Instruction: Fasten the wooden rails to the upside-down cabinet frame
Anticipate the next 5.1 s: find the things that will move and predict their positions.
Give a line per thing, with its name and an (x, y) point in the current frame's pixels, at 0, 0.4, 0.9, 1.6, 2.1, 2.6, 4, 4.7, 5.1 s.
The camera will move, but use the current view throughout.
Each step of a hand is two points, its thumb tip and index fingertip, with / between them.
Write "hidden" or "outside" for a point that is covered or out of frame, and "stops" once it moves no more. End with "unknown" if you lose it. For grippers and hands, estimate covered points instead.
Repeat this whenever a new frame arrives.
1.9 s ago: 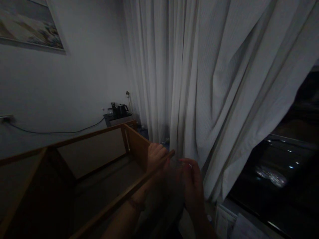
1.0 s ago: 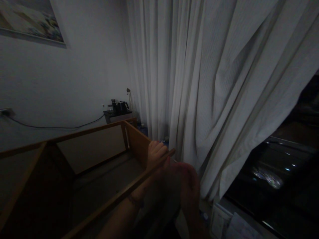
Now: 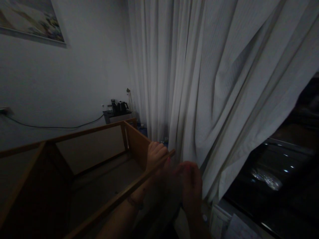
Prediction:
small metal hex key: (173, 168) (172, 164) (173, 164) (174, 165) (173, 164) (172, 163) (177, 164) (177, 165) (176, 161)
right hand: (186, 165)/(179, 168) (185, 168)/(175, 168) (184, 172)/(180, 167) (188, 163)/(178, 164) (184, 167)/(173, 167) (179, 174)/(172, 166) (187, 164)/(187, 176) (183, 169)/(179, 166) (185, 166)/(188, 157)

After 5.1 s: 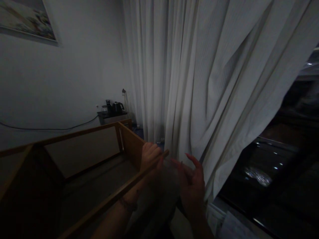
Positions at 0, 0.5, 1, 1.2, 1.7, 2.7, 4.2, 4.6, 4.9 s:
left hand: (163, 155)/(160, 160) (163, 156)/(161, 160) (163, 155)/(161, 159) (163, 155)/(161, 159) (163, 156)/(161, 159) (162, 156)/(161, 160) (162, 156)/(162, 159) (161, 157)/(160, 155) (160, 158)/(159, 152)
right hand: (178, 166)/(182, 156) (176, 176)/(170, 166) (178, 173)/(176, 161) (179, 172)/(177, 163) (180, 168)/(177, 166) (179, 172)/(175, 171) (180, 168)/(175, 166) (178, 173)/(173, 166) (180, 168)/(175, 163)

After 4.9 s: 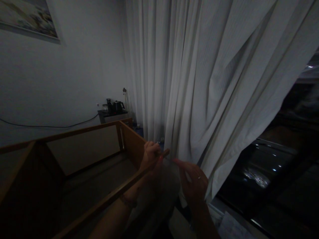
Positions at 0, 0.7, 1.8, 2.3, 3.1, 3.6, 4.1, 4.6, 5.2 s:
right hand: (180, 167)/(175, 162) (177, 165)/(173, 164) (178, 166)/(171, 166) (173, 169)/(168, 167) (177, 169)/(175, 160) (175, 168)/(167, 169) (176, 164)/(169, 163) (178, 164)/(174, 159) (178, 165)/(175, 160)

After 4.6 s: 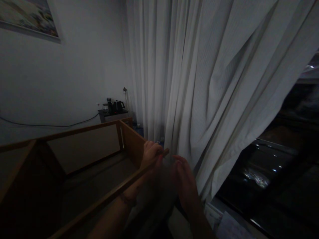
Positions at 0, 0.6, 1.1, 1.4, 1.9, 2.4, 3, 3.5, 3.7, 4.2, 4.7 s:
left hand: (162, 154)/(162, 155) (162, 153)/(162, 155) (162, 155)/(164, 154) (162, 154)/(164, 154) (162, 155)/(164, 153) (162, 155)/(169, 150) (163, 155)/(169, 149) (163, 155)/(169, 150) (162, 156)/(169, 150) (162, 157)/(166, 148) (159, 156)/(160, 151)
right hand: (178, 163)/(173, 158) (178, 165)/(175, 159) (176, 162)/(171, 156) (175, 168)/(168, 166) (176, 160)/(169, 163) (174, 161)/(169, 153) (174, 164)/(175, 175) (174, 170)/(172, 175) (169, 173)/(175, 172) (173, 162)/(173, 169) (178, 164)/(172, 164)

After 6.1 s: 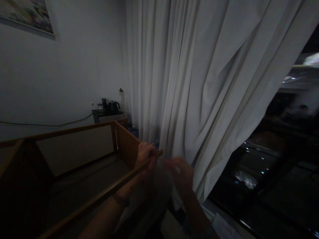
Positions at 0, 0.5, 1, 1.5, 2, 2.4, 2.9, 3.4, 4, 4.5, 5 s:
right hand: (168, 163)/(164, 166) (172, 160)/(171, 153) (169, 163)/(167, 176) (171, 165)/(169, 170) (171, 158)/(168, 168) (173, 157)/(166, 169) (170, 163)/(164, 172) (168, 164)/(171, 163) (169, 160)/(163, 181) (170, 165)/(168, 170) (169, 167)/(166, 168)

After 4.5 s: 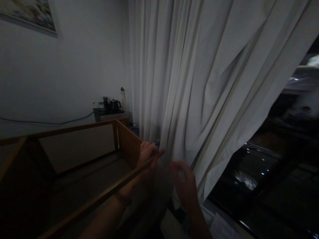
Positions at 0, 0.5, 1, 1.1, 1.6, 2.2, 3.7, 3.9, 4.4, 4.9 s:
clear plastic bag: (158, 189) (158, 190) (157, 190) (157, 190) (157, 190) (157, 190) (158, 186) (160, 182) (159, 177) (159, 181)
right hand: (172, 165)/(170, 170) (171, 167)/(168, 168) (172, 167)/(169, 165) (172, 167)/(168, 165) (172, 169)/(168, 165) (174, 162)/(164, 183) (168, 170)/(165, 163) (169, 169)/(162, 167) (172, 170)/(154, 173) unknown

